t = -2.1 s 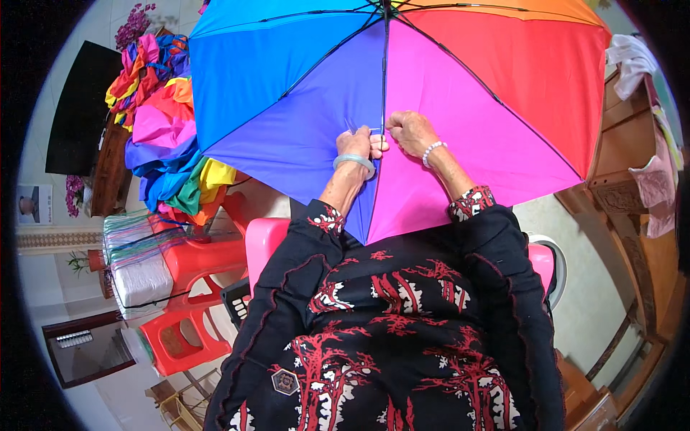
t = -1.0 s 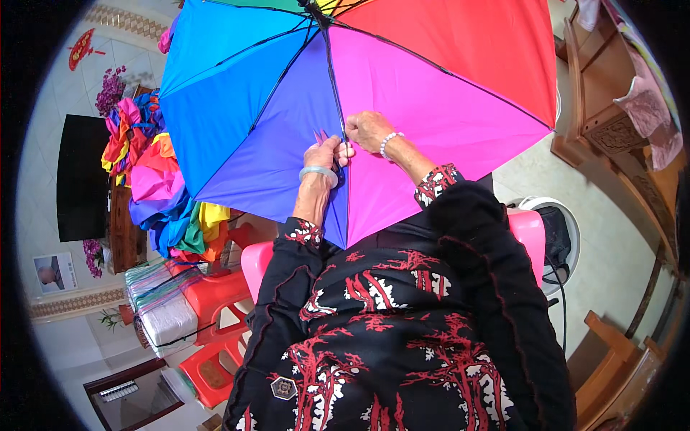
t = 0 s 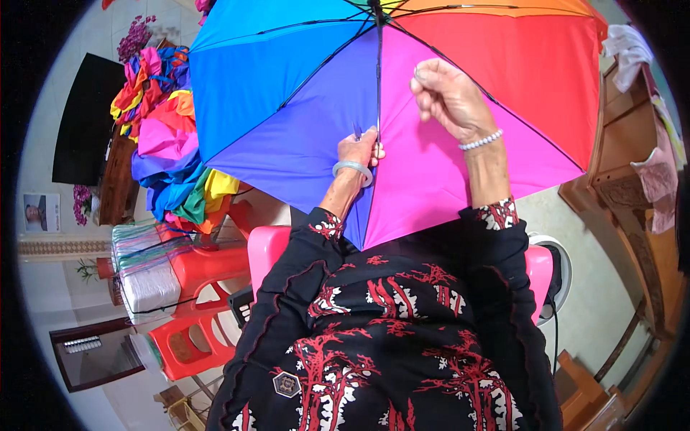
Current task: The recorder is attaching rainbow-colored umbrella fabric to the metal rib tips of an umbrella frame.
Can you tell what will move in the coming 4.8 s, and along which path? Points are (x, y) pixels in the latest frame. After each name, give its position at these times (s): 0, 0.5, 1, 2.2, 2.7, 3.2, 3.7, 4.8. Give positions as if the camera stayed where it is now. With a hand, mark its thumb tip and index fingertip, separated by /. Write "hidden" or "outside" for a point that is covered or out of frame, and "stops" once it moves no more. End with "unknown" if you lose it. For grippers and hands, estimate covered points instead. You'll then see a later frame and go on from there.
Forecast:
open rainbow umbrella: (386, 78) (379, 76) (380, 79) (376, 85) (378, 81) (375, 80) (369, 64) (355, 74)
small blue thread snips: (358, 133) (359, 131) (356, 133) (352, 138) (362, 132) (363, 132) (356, 129) (330, 108)
sewing needle with thread: (415, 72) (390, 132) (388, 138) (378, 136) (388, 134) (385, 136) (384, 83) (357, 112)
left hand: (378, 130)/(376, 139) (375, 135)/(378, 140) (375, 134)/(378, 140) (366, 133)/(368, 138) (377, 132)/(379, 137) (380, 132)/(384, 139) (378, 135)/(370, 136) (350, 107)/(352, 112)
right hand: (420, 77)/(418, 84) (398, 129)/(399, 128) (396, 132)/(398, 134) (399, 140)/(399, 133) (395, 123)/(400, 128) (392, 127)/(398, 134) (394, 82)/(402, 89) (362, 123)/(363, 123)

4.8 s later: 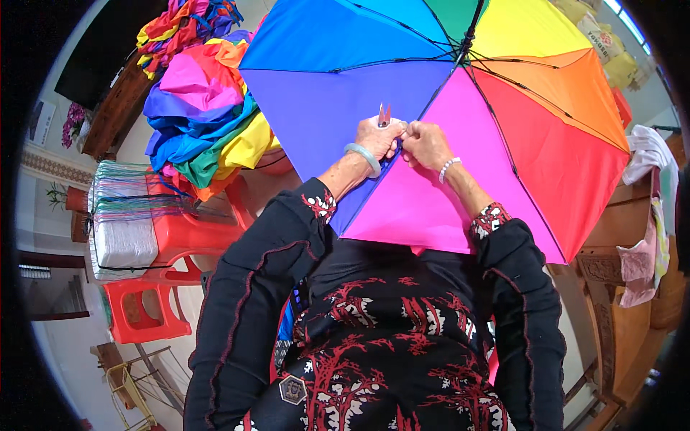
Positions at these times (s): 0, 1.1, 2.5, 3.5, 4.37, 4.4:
open rainbow umbrella: (444, 102) (452, 93) (442, 96) (441, 97) (448, 76) (449, 76)
small blue thread snips: (384, 117) (381, 107) (399, 125) (399, 138) (382, 134) (391, 131)
sewing needle with thread: (404, 130) (433, 122) (480, 93) (451, 97) (565, 180) (564, 181)
left hand: (405, 124)/(403, 130) (404, 121)/(401, 125) (408, 132)/(403, 129) (384, 144)/(382, 139) (373, 133)/(362, 128) (383, 140)/(372, 135)
right hand: (406, 142)/(406, 142) (438, 122)/(437, 125) (488, 98)/(480, 94) (460, 91)/(451, 90) (592, 170)/(590, 168) (587, 172)/(586, 169)

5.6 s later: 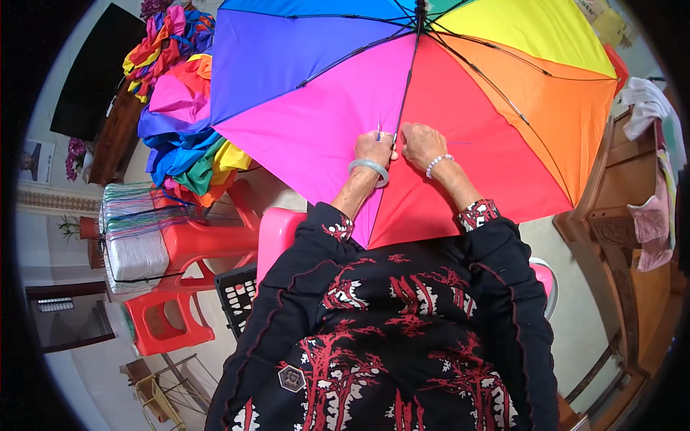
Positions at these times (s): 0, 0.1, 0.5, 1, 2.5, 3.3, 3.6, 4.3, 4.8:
small blue thread snips: (378, 135) (379, 134) (375, 131) (364, 133) (370, 129) stops
sewing needle with thread: (400, 131) (398, 132) (396, 136) (397, 140) (437, 94) (399, 142) (398, 139) (395, 138) (398, 144)
left hand: (390, 136)/(393, 144) (390, 136)/(393, 144) (392, 136)/(395, 143) (376, 134)/(380, 138) (383, 132)/(385, 138) (384, 132)/(387, 138) unknown
right hand: (409, 140)/(411, 137) (408, 143)/(410, 139) (402, 135)/(405, 137) (406, 135)/(407, 136) (435, 98)/(435, 101) (409, 136)/(411, 139) (407, 137)/(409, 138) (405, 135)/(405, 137) (406, 143)/(407, 146)

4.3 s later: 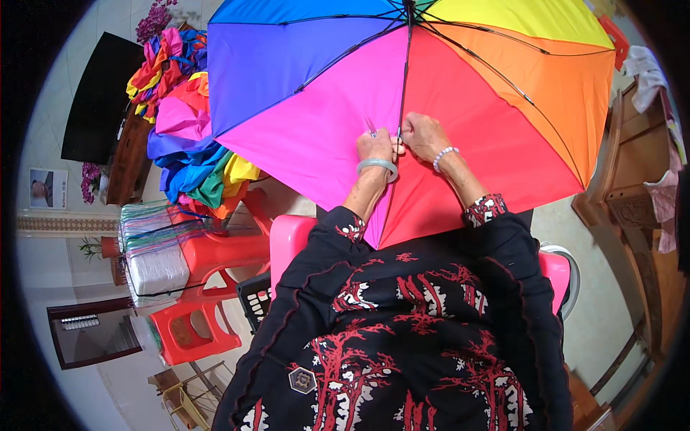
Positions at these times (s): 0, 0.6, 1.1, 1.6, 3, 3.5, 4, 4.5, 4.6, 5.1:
open rainbow umbrella: (408, 82) (409, 81) (409, 81) (407, 82) (408, 82) (409, 74) stops
small blue thread snips: (372, 130) (375, 130) (368, 132) (371, 129) (376, 128) (387, 127) (374, 121) (371, 127) (371, 127) (395, 118)
sewing needle with thread: (400, 134) (403, 140) (400, 138) (400, 138) (418, 115) (418, 103) (404, 130) (397, 130) (395, 131) (424, 120)
right hand: (409, 130)/(410, 132) (411, 138)/(413, 141) (412, 135)/(415, 142) (414, 134)/(416, 142) (429, 110)/(429, 111) (428, 103)/(429, 107) (412, 129)/(417, 129) (401, 131)/(402, 131) (401, 130)/(403, 128) (432, 111)/(433, 113)

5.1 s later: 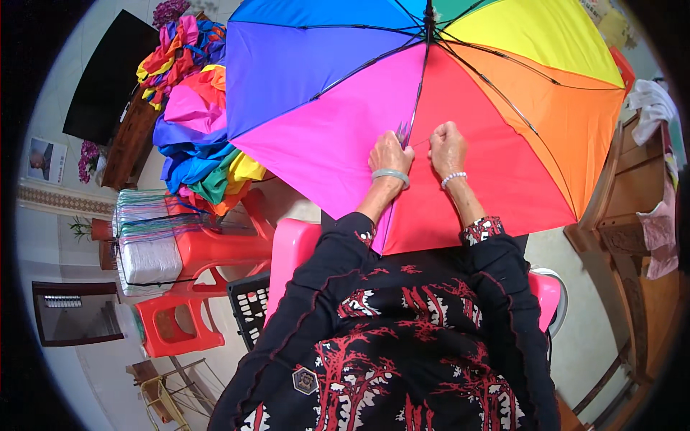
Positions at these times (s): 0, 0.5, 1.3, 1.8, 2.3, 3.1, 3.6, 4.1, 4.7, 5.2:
small blue thread snips: (402, 135) (406, 140) (383, 140) (378, 143) (402, 145) (390, 138) (404, 151) (407, 153) (406, 154) (413, 152)
sewing needle with thread: (430, 139) (439, 116) (405, 145) (413, 139) (417, 137) (416, 153) stops
left hand: (406, 146)/(391, 142) (414, 145)/(407, 145) (404, 142)/(401, 146) (399, 137)/(397, 142) (410, 147)/(405, 144) (398, 147)/(389, 144) (399, 159)/(389, 153) (395, 156)/(392, 156) (396, 165)/(394, 157) (403, 149)/(399, 153)
right hand: (439, 131)/(440, 133) (449, 112)/(446, 114) (410, 145)/(412, 145) (419, 136)/(419, 136) (425, 132)/(424, 132) (425, 145)/(426, 147) stops

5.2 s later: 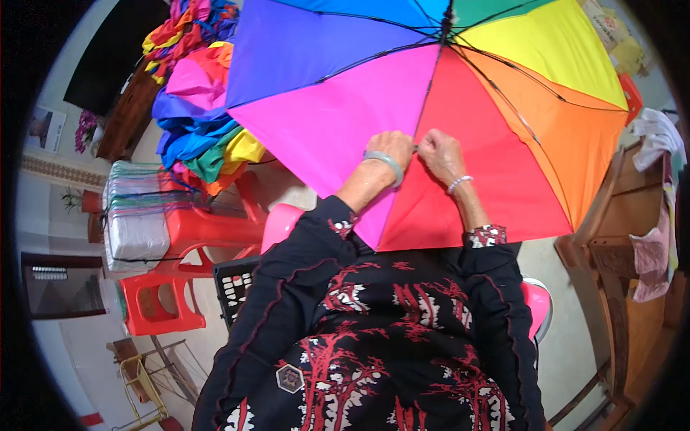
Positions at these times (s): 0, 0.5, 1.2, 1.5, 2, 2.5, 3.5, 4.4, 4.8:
open rainbow umbrella: (431, 88) (435, 78) (437, 60) (434, 66) (430, 74) (441, 79) (437, 106) stops
small blue thread snips: (414, 149) (407, 154) (392, 103) (442, 128) (427, 122) (418, 138) (391, 136) stops
sewing needle with thread: (418, 147) (436, 120) hidden hidden hidden (445, 110) (416, 136) (405, 140) (408, 141)
left hand: (404, 145)/(400, 148) (403, 169)/(395, 163) (382, 111)/(377, 108) (441, 140)/(425, 135) (417, 130)/(409, 130) (406, 140)/(401, 141) (404, 149)/(402, 154) (399, 143)/(400, 148) (400, 141)/(402, 147)
right hand: (422, 142)/(426, 146) (440, 117)/(440, 120) (611, 158)/(611, 158) (604, 157)/(602, 158) (602, 152)/(601, 154) (448, 106)/(451, 109) (424, 137)/(424, 136) (410, 149)/(412, 149) (413, 141)/(416, 145)

